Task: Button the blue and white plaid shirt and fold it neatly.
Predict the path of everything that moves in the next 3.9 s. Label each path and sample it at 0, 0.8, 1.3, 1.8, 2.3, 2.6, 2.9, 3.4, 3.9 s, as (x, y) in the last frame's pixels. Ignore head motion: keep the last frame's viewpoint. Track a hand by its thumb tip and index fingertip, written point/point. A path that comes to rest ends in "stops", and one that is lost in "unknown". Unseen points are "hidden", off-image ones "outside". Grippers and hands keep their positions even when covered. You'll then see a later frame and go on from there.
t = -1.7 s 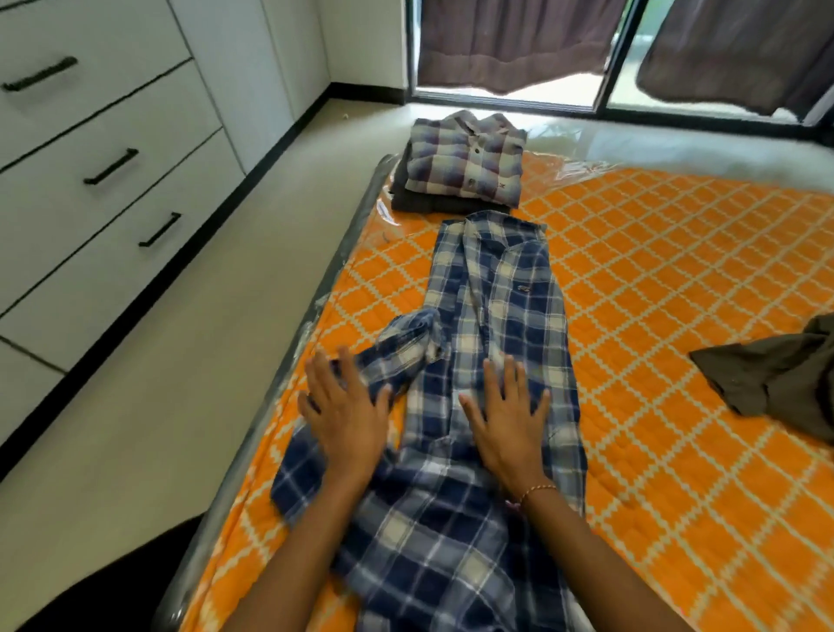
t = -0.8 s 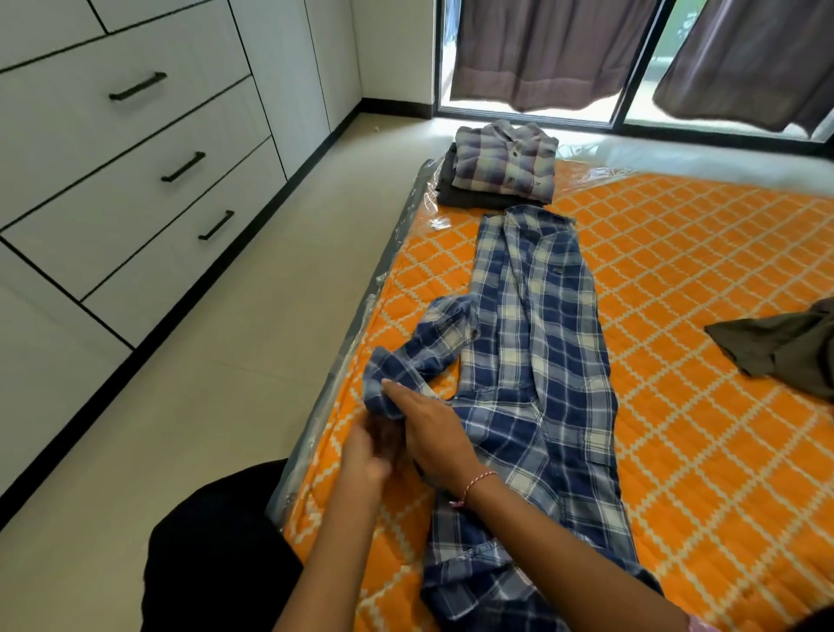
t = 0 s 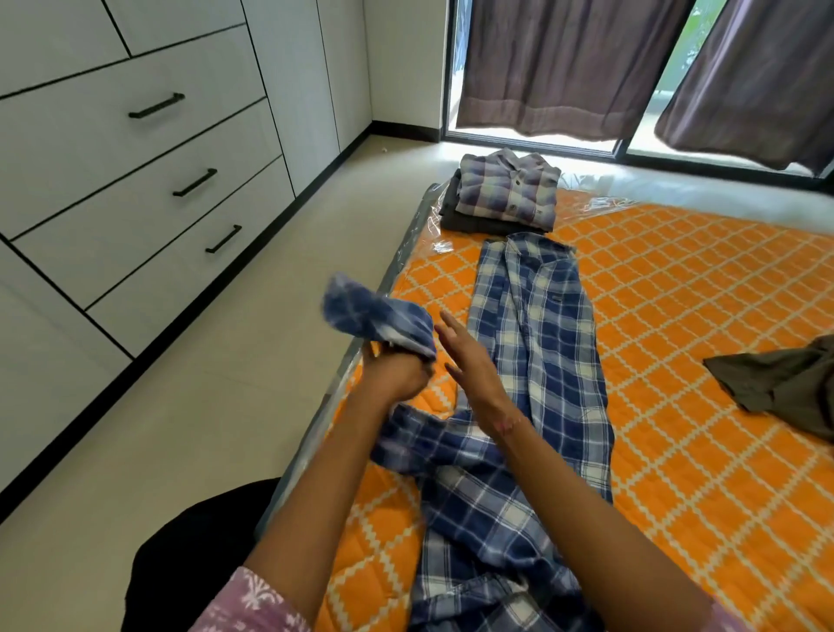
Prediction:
blue and white plaid shirt: (515, 430) (527, 375) (531, 349) (523, 377) (518, 401) (521, 426) (521, 426) (521, 426) (518, 378)
left hand: (426, 365)/(425, 345) (559, 244)/(550, 268) (551, 245)/(544, 238) (513, 290)/(510, 297) (491, 355)/(486, 358) (519, 366)/(500, 343) (553, 448)/(518, 395) (536, 348)/(527, 318) (502, 262)/(464, 260)
right hand: (435, 331)/(431, 314) (606, 253)/(563, 252) (577, 247)/(565, 245) (564, 286)/(576, 279) (550, 403)/(586, 393) (532, 431)/(552, 408) (525, 485)/(546, 463) (550, 353)/(556, 323) (567, 264)/(565, 276)

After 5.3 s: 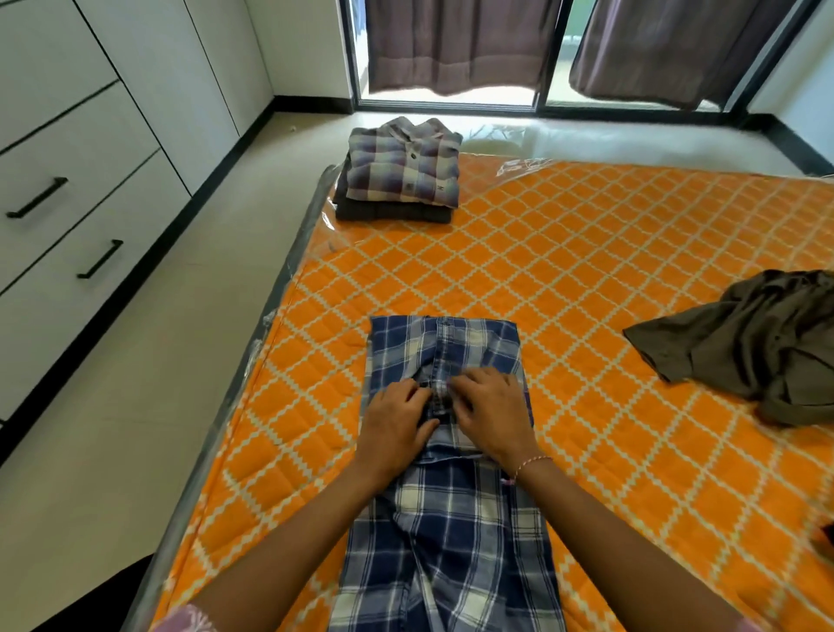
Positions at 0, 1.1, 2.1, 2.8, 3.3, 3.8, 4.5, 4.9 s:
blue and white plaid shirt: (446, 476) (447, 480) (446, 473) (450, 482) (447, 485) (442, 487) (439, 493) (446, 494)
left hand: (438, 430)/(429, 399) (408, 384)/(397, 352) (407, 338)/(408, 338) (435, 365)/(442, 368) (373, 425)/(366, 394) (368, 405)/(372, 409) (406, 425)/(380, 391) (362, 431)/(366, 399)
right hand: (448, 392)/(452, 376) (482, 356)/(497, 388) (467, 348)/(469, 371) (502, 333)/(491, 335) (462, 381)/(455, 369) (440, 409)/(448, 430) (425, 386)/(426, 388) (430, 398)/(427, 407)

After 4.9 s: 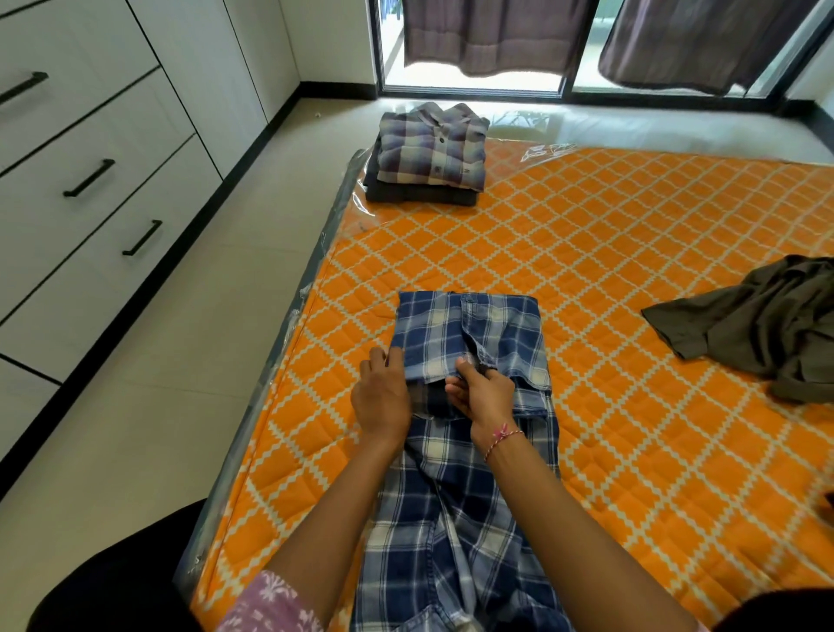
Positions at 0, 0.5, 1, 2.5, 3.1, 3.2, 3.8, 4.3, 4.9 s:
blue and white plaid shirt: (467, 456) (469, 462) (469, 478) (479, 411) (475, 415) (475, 413) (475, 417) (479, 410) (478, 410)
left hand: (393, 392)/(397, 364) (458, 399)/(477, 369) (472, 419)/(474, 379) (438, 340)/(443, 364) (428, 345)/(412, 360) (433, 336)/(419, 352) (467, 330)/(459, 307) (422, 349)/(383, 335) (421, 403)/(415, 395)
right hand: (457, 362)/(454, 371) (517, 394)/(523, 351) (490, 391)/(494, 357) (520, 351)/(515, 361) (527, 348)/(551, 357) (517, 329)/(541, 351) (469, 343)/(476, 319) (545, 347)/(548, 354) (520, 402)/(514, 412)

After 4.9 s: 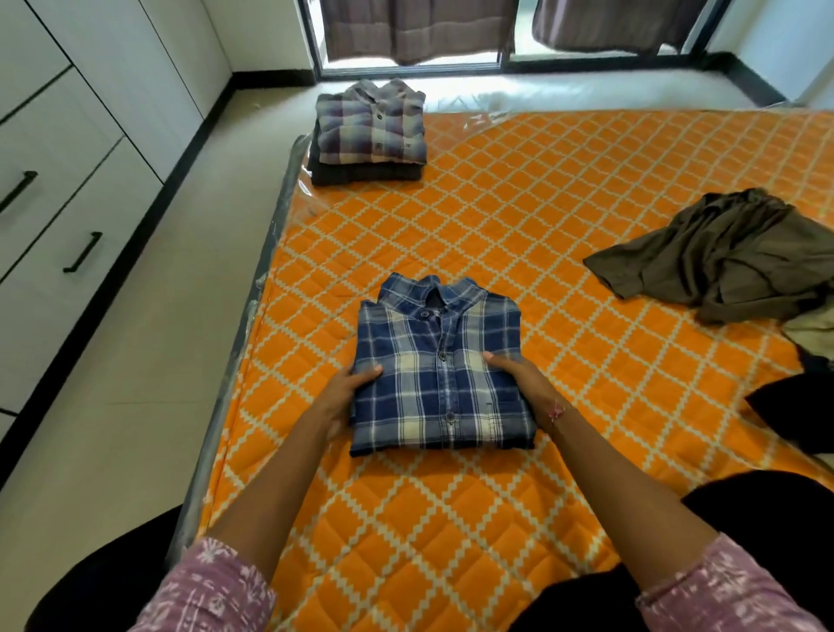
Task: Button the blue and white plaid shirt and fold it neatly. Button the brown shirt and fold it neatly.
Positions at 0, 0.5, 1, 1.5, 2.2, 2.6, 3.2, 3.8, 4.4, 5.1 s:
blue and white plaid shirt: (440, 369) (411, 258) (369, 74) (369, 103) stops
brown button-up shirt: (723, 257) (723, 257) (723, 257) (723, 257) (723, 257) (723, 257) (734, 260) (552, 312) (396, 381) (415, 398)
left hand: (385, 369)/(381, 364) (369, 247)/(359, 224) (332, 68)/(309, 55) (328, 150)/(322, 122) (447, 245)/(423, 194) (610, 269)/(592, 217) (639, 299)/(612, 281) (503, 312)/(504, 315) (345, 247)/(349, 270) (328, 352)/(332, 369)
right hand: (477, 355)/(474, 366) (447, 248)/(449, 247) (407, 68)/(406, 57) (418, 127)/(426, 112) (509, 267)/(501, 221) (696, 326)/(694, 284) (730, 274)/(726, 260) (519, 349)/(510, 319) (434, 202)/(427, 235) (337, 431)/(357, 355)

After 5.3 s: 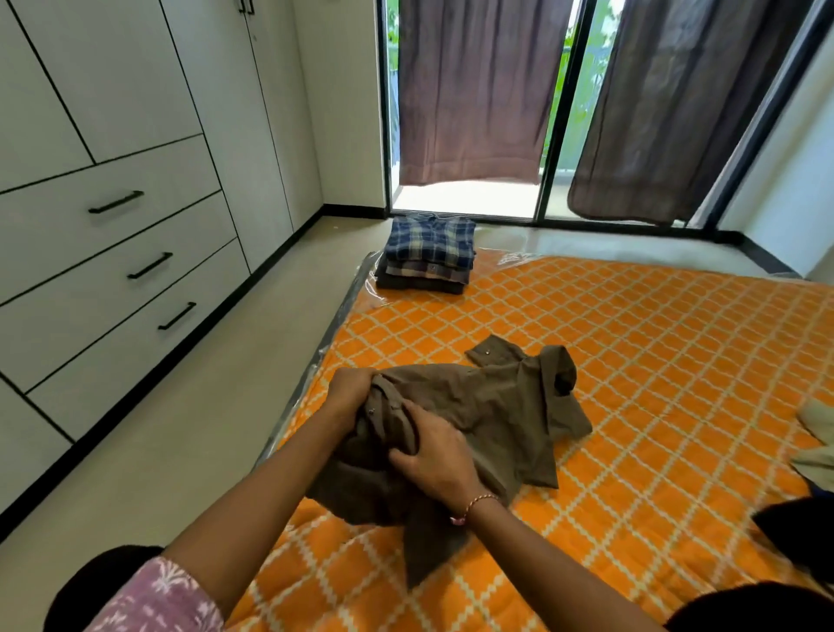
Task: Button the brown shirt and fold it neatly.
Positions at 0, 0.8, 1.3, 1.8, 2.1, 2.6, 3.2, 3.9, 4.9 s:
brown button-up shirt: (450, 437) (458, 411) (470, 381) (461, 370) (461, 358) (500, 327) (511, 318) (452, 244) (453, 352)
left hand: (372, 377)/(376, 387) (457, 262)/(453, 261) (478, 258)/(453, 199) (540, 106)/(528, 130) (483, 80)/(484, 105) (448, 171)/(421, 177) (440, 145)/(453, 162) outside (426, 194)/(411, 193)
right hand: (396, 440)/(405, 408) (469, 255)/(480, 255) (543, 218)/(526, 209) (479, 219)/(492, 236) (459, 288)/(450, 290) (564, 190)/(570, 212) (563, 146)/(573, 154) outside (506, 192)/(502, 192)

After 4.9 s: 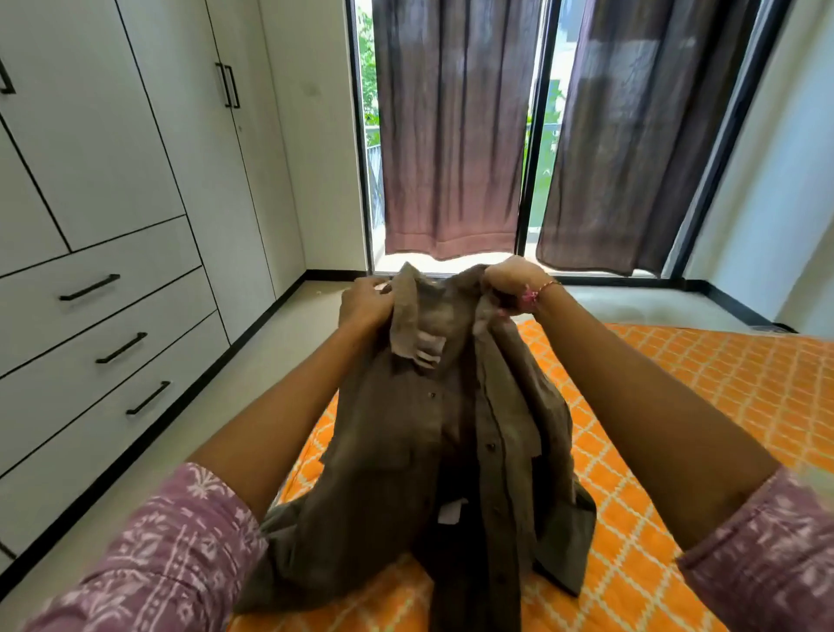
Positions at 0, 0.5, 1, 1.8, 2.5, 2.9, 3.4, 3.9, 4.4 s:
brown button-up shirt: (437, 450) (424, 473) (419, 499) outside (454, 626) (467, 616) (460, 618) outside outside
left hand: (400, 289)/(386, 285) (408, 503)/(392, 456) (396, 558)/(385, 531) outside (441, 540)/(434, 519) (451, 441)/(452, 456) (390, 470)/(400, 479) (437, 560)/(420, 555) (435, 567)/(416, 561)
right hand: (479, 287)/(474, 287) (436, 513)/(442, 471) (485, 554)/(485, 543) (411, 580)/(430, 572) (473, 537)/(467, 538) (469, 526)/(471, 535) (456, 529)/(461, 528) (461, 556)/(457, 549) (453, 569)/(449, 570)

